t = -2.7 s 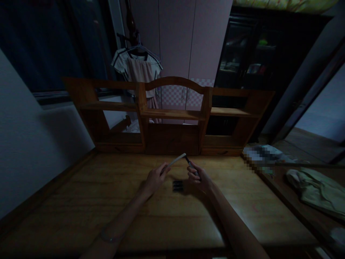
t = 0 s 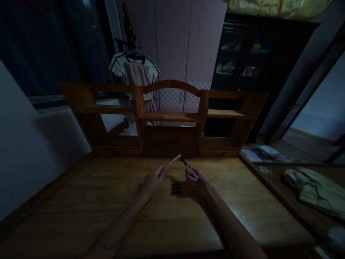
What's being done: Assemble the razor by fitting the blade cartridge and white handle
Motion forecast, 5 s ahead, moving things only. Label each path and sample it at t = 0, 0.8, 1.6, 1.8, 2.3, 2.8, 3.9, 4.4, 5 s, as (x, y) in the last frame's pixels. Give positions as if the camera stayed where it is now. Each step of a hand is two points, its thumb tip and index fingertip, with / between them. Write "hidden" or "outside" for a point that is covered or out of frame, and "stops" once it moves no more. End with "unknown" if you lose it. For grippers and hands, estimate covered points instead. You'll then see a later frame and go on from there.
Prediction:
right hand: (189, 166)/(193, 174) (189, 166)/(193, 175) (189, 165)/(194, 174) (189, 165)/(194, 175) (189, 165)/(194, 174) (190, 165)/(194, 174) (188, 164)/(187, 174) (185, 166)/(186, 175) (184, 172)/(184, 172)

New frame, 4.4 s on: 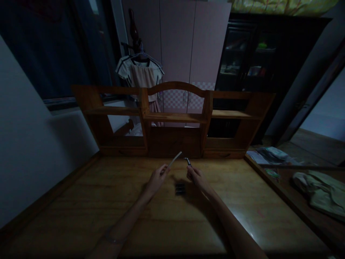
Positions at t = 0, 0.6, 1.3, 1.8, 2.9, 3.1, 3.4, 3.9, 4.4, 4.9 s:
silver and black razor: (190, 166) (190, 169) (191, 168) (192, 167) (194, 168) (193, 168) (193, 168) (193, 167) (192, 168) (197, 169)

